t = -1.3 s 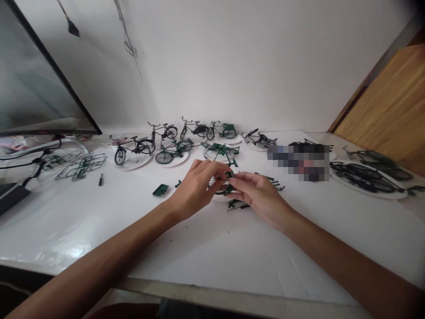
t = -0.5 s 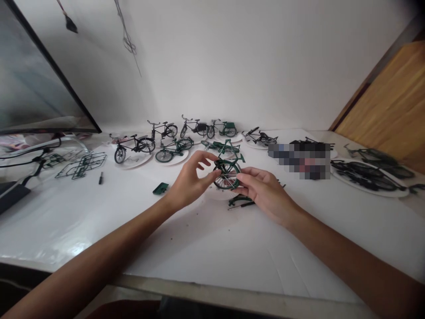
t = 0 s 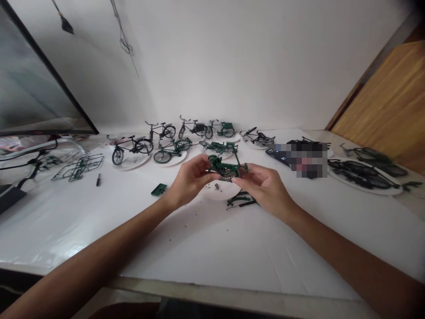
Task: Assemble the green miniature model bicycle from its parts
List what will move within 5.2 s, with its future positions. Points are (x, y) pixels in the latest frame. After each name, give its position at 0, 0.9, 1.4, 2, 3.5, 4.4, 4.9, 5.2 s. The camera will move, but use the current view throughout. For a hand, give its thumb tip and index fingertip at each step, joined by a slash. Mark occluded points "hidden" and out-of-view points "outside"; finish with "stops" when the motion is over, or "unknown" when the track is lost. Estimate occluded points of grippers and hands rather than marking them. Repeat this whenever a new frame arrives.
green model bicycle frame with rear wheel: (226, 168) (235, 182) (240, 177) (239, 167) (235, 174) stops
left hand: (223, 176)/(216, 167) (222, 185)/(224, 177) (210, 176)/(212, 167) (224, 191)/(220, 194) (227, 181)/(219, 175) (225, 180)/(226, 180) (227, 181)/(228, 183) (227, 182)/(228, 179)
right hand: (233, 178)/(231, 175) (236, 188)/(226, 174) (236, 185)/(237, 175) (235, 174)/(244, 177) (230, 184)/(241, 181) (229, 181)/(233, 184) (229, 180)/(238, 186) (229, 181)/(235, 185)

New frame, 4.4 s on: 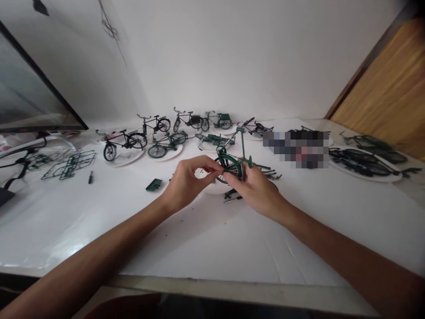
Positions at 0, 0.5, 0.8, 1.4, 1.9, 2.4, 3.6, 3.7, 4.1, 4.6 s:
small black-handled screwdriver: (235, 198) (235, 198) (235, 198) (235, 198) (235, 198) (235, 198) (243, 223) (244, 224) (236, 238) (224, 245)
left hand: (221, 173)/(222, 173) (223, 173)/(224, 175) (223, 175)/(224, 171) (224, 173)/(226, 171) (226, 171)/(225, 172) (223, 172)/(219, 169) (224, 168)/(217, 158) stops

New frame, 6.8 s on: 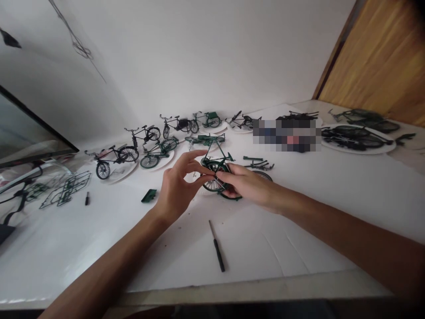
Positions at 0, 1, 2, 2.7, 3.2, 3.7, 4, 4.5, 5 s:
left hand: (213, 176)/(207, 152) (213, 177)/(210, 145) (217, 177)/(208, 154) (217, 179)/(213, 160) (216, 181)/(214, 161) (218, 179)/(216, 167) (212, 174)/(212, 164) (214, 177)/(217, 168) (216, 175)/(213, 167)
right hand: (213, 174)/(217, 178) (215, 173)/(219, 179) (215, 169)/(213, 177) (216, 171)/(216, 177) (218, 168)/(218, 174) stops

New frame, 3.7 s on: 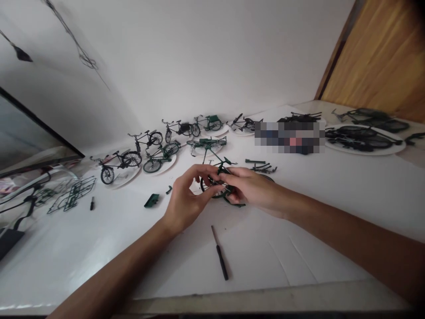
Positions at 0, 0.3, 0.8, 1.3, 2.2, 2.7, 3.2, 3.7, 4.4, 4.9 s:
green model bicycle frame with rear wheel: (215, 175) (217, 175) (218, 174) (217, 176) (217, 174) (217, 172) (216, 171) (215, 173) (214, 174) (235, 137)
left hand: (220, 183)/(217, 172) (214, 179)/(214, 168) (216, 182)/(218, 172) (217, 180)/(215, 171) (213, 178)/(216, 171) (210, 175)/(208, 172) (210, 176)/(204, 162) (209, 177)/(208, 170) (208, 179)/(210, 179) (185, 163)/(182, 170)
right hand: (218, 172)/(217, 179) (218, 171)/(217, 179) (220, 171)/(216, 178) (218, 173)/(216, 181) (218, 173)/(217, 182) (218, 169)/(215, 178) (218, 168)/(220, 178) (218, 168)/(218, 178) (218, 170)/(217, 181) (242, 142)/(241, 148)

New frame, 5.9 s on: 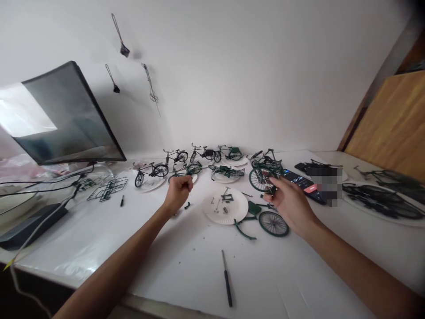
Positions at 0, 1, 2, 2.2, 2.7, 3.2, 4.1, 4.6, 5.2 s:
green model bicycle frame with rear wheel: (264, 174) (266, 177) (233, 212) (231, 213) (232, 214) (231, 213) (201, 239) (202, 235) (201, 234)
small green bicycle fitting: (187, 206) hidden (217, 203) (216, 204) (217, 205) (214, 203) hidden hidden hidden
left hand: (187, 189)/(191, 190) (187, 205)/(190, 204) (216, 205)/(217, 204) (217, 207)/(217, 204) (218, 208)/(219, 205) (216, 205)/(218, 204) (188, 240)/(190, 238) stops
right hand: (268, 177)/(273, 180) (265, 175)/(268, 176) (231, 206)/(227, 202) (230, 208)/(226, 201) (229, 208)/(225, 202) (230, 207)/(233, 194) (211, 202)/(209, 198) (217, 201)/(214, 205) (214, 209)/(211, 214)

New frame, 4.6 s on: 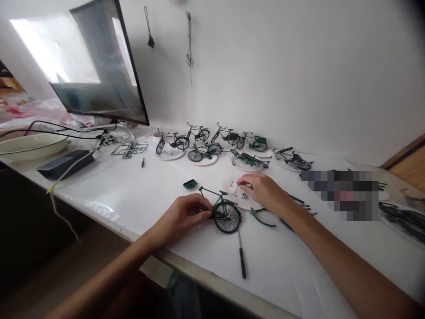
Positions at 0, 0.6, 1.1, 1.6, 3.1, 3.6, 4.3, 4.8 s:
green model bicycle frame with rear wheel: (224, 212) (224, 210) (225, 211) (225, 210) (219, 209) stops
right hand: (240, 185)/(235, 188) (235, 191)/(231, 195) (233, 195)/(231, 197) (237, 184)/(234, 183) (215, 208)/(212, 210) (215, 213)/(210, 217) (213, 206)/(210, 207) (214, 208)/(210, 207)

